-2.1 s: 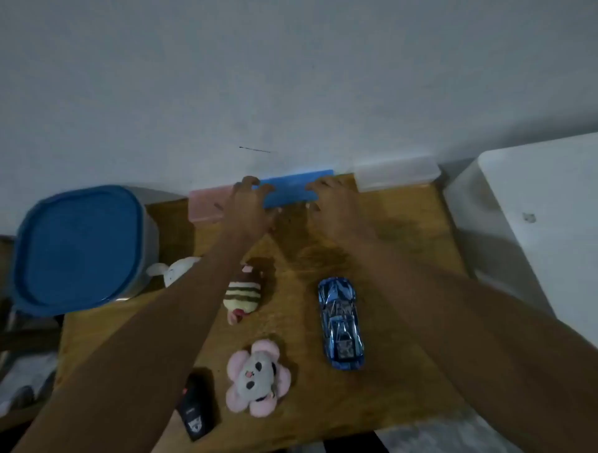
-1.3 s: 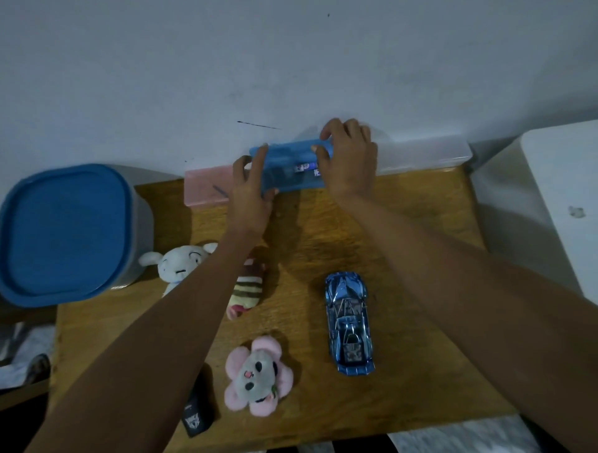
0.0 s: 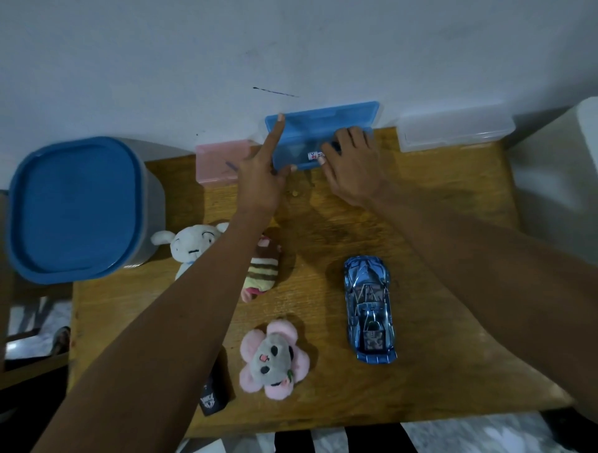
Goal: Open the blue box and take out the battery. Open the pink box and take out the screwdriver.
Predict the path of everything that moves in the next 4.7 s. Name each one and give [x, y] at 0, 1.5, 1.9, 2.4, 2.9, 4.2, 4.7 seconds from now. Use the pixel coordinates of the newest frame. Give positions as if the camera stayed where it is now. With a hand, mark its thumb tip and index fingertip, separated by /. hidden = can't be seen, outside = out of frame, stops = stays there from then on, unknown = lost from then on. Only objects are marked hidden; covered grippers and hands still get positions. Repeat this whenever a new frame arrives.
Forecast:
bunch of three blue-and-white batteries: [317, 156] hidden hidden [346, 189] stops
left hand: [286, 169]/[274, 114] [286, 169]/[274, 115] [285, 166]/[271, 115] [288, 166]/[281, 131] [295, 162]/[282, 143] [214, 181]/[201, 152] [209, 175]/[174, 134]
right hand: [325, 158]/[334, 148] [332, 191]/[327, 180] [329, 190]/[326, 181] [348, 145]/[350, 132] [343, 157]/[346, 141] [240, 173]/[231, 154] [235, 131]/[237, 126]

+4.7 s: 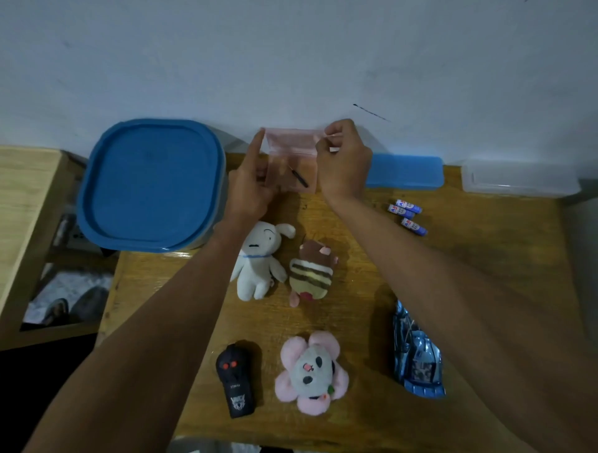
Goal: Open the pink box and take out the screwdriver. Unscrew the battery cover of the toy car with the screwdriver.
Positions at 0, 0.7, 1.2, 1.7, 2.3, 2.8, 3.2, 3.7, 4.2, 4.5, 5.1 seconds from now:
small black screwdriver: [298, 177] [300, 175] [299, 164] [318, 150] [317, 177] [385, 207] [506, 346] [516, 330] [533, 317] [562, 336] outside
blue toy car: [416, 352] [416, 352] [416, 352] [416, 352] [416, 352] [416, 352] [416, 352] [414, 330] [416, 329] [436, 344] [436, 376]
left hand: [280, 176]/[258, 132] [280, 176]/[257, 127] [279, 174]/[257, 127] [283, 170]/[266, 139] [290, 193]/[277, 160] [355, 243]/[346, 212] [432, 356]/[427, 327] [442, 360]/[436, 299] [446, 352]/[447, 312] [466, 356]/[483, 326] [461, 365]/[493, 360]
right hand: [320, 140]/[324, 135] [301, 170]/[305, 167] [298, 162]/[299, 162] [320, 160]/[318, 153] [319, 178]/[315, 171] [386, 213]/[392, 210] [502, 352]/[505, 357] [509, 333]/[509, 333] [524, 319]/[528, 319] [552, 334]/[555, 341] [597, 359]/[596, 363]

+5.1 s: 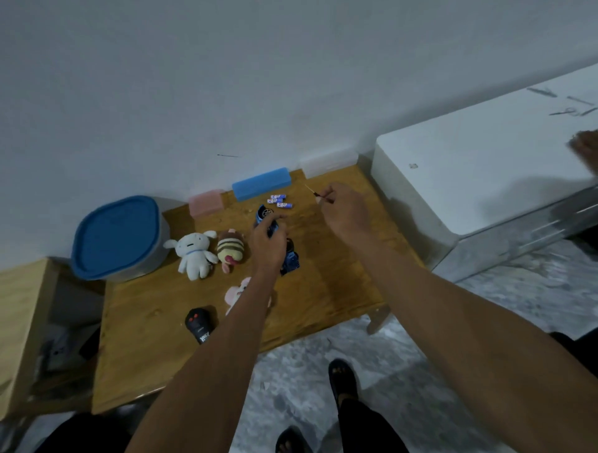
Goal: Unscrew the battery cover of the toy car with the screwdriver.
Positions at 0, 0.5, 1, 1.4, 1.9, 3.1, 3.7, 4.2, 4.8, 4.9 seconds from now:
small black screwdriver: [316, 193] [316, 197] [299, 203] [293, 205] [292, 203] [284, 195] stops
blue toy car: [278, 240] [284, 243] [284, 247] [283, 241] [285, 238] [287, 233] stops
black battery cover: hidden hidden [284, 245] [282, 239] [285, 235] [286, 230] stops
left hand: [282, 227]/[289, 217] [292, 234]/[286, 219] [284, 244]/[281, 228] [289, 242]/[274, 225] [288, 243]/[278, 221] [287, 236]/[277, 217] [292, 235]/[281, 216] stops
right hand: [319, 196]/[320, 198] [315, 198]/[313, 195] [301, 203]/[306, 197] [299, 203]/[301, 194] [298, 203]/[298, 198] [285, 192]/[288, 184] [285, 191]/[289, 185] [288, 185]/[288, 172] [288, 189]/[290, 183] [286, 190]/[289, 182]

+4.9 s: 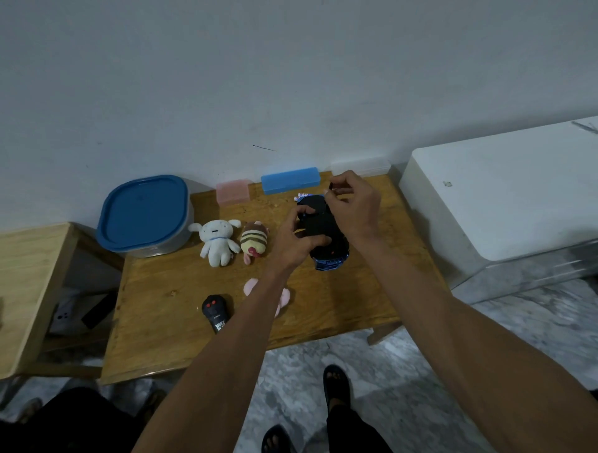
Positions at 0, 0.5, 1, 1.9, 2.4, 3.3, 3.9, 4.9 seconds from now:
small black screwdriver: [330, 191] [334, 191] [334, 189] [336, 187] [339, 187] [357, 257] [360, 265] [360, 265]
blue toy car: [322, 233] [325, 232] [328, 231] [329, 229] [330, 228] [315, 247] [311, 245] [298, 247]
black battery cover: [321, 229] [324, 228] [327, 227] [329, 223] [329, 223] [317, 243] [312, 240] [328, 227]
left hand: [328, 240]/[314, 215] [331, 239]/[316, 215] [334, 238]/[319, 214] [343, 236]/[319, 213] [344, 238]/[323, 213] [326, 261]/[307, 238] [324, 258]/[305, 234] [308, 265]/[291, 225]
right hand: [328, 190]/[332, 183] [333, 191]/[333, 178] [331, 191]/[335, 179] [336, 191]/[338, 174] [340, 192]/[341, 174] [363, 262]/[358, 261] [318, 227]/[314, 218] [336, 216]/[336, 216]

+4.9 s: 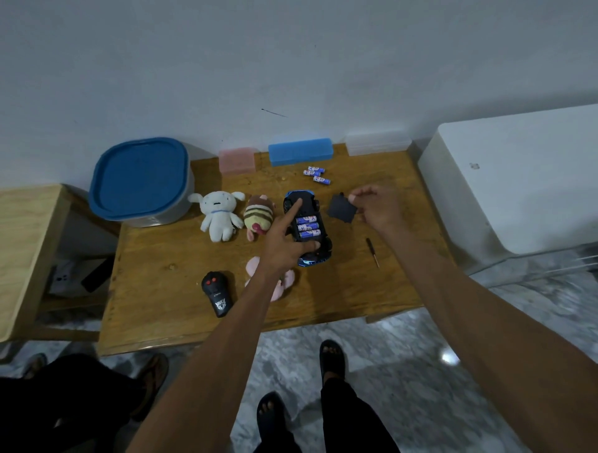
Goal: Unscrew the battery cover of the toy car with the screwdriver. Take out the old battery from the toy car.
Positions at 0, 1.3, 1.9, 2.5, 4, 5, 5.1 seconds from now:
blue toy car: [307, 227] [315, 211] [316, 211] [318, 209] [318, 204] stops
black battery cover: [342, 208] [345, 253] stops
blue-and-white AA batteries: [308, 227] [315, 210] [316, 210] [320, 206] [319, 202] [319, 209] [319, 209]
left hand: [317, 248]/[301, 202] [324, 233]/[303, 188] [327, 243]/[304, 189] [329, 244]/[310, 188] [325, 236]/[312, 182] [320, 235]/[305, 181] [322, 235]/[305, 181]
right hand: [352, 196]/[351, 196] [321, 201]/[324, 202] [318, 196]/[322, 205] [325, 188]/[332, 181] [313, 201]/[315, 199] [331, 201]/[336, 202] [332, 201]/[334, 202]

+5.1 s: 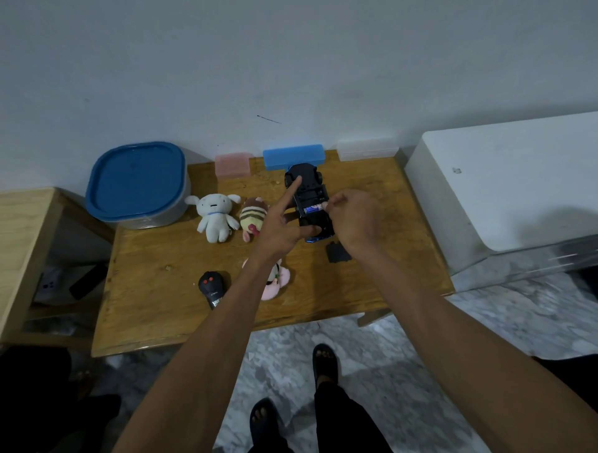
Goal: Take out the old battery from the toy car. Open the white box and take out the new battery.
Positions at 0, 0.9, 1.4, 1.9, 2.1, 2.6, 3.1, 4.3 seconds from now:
blue toy car: [309, 203] [309, 202] [313, 202] [313, 216] [311, 221] [303, 221] [301, 214] [301, 214]
blue-and-white AA batteries: [314, 208] [313, 208] [321, 197] [358, 190] [358, 201] [362, 196] [392, 163] [389, 136]
left hand: [317, 233]/[300, 182] [317, 231]/[301, 181] [323, 230]/[306, 179] [313, 245]/[303, 195] [310, 247]/[303, 200] [303, 243]/[296, 203] [361, 160]/[351, 149] [350, 159]/[341, 130]
right hand: [326, 200]/[328, 202] [317, 200]/[323, 208] [322, 183]/[330, 184] [346, 178]/[342, 187] [347, 193]/[340, 197] [351, 190]/[351, 198] [382, 153]/[386, 149] [378, 130]/[386, 134]

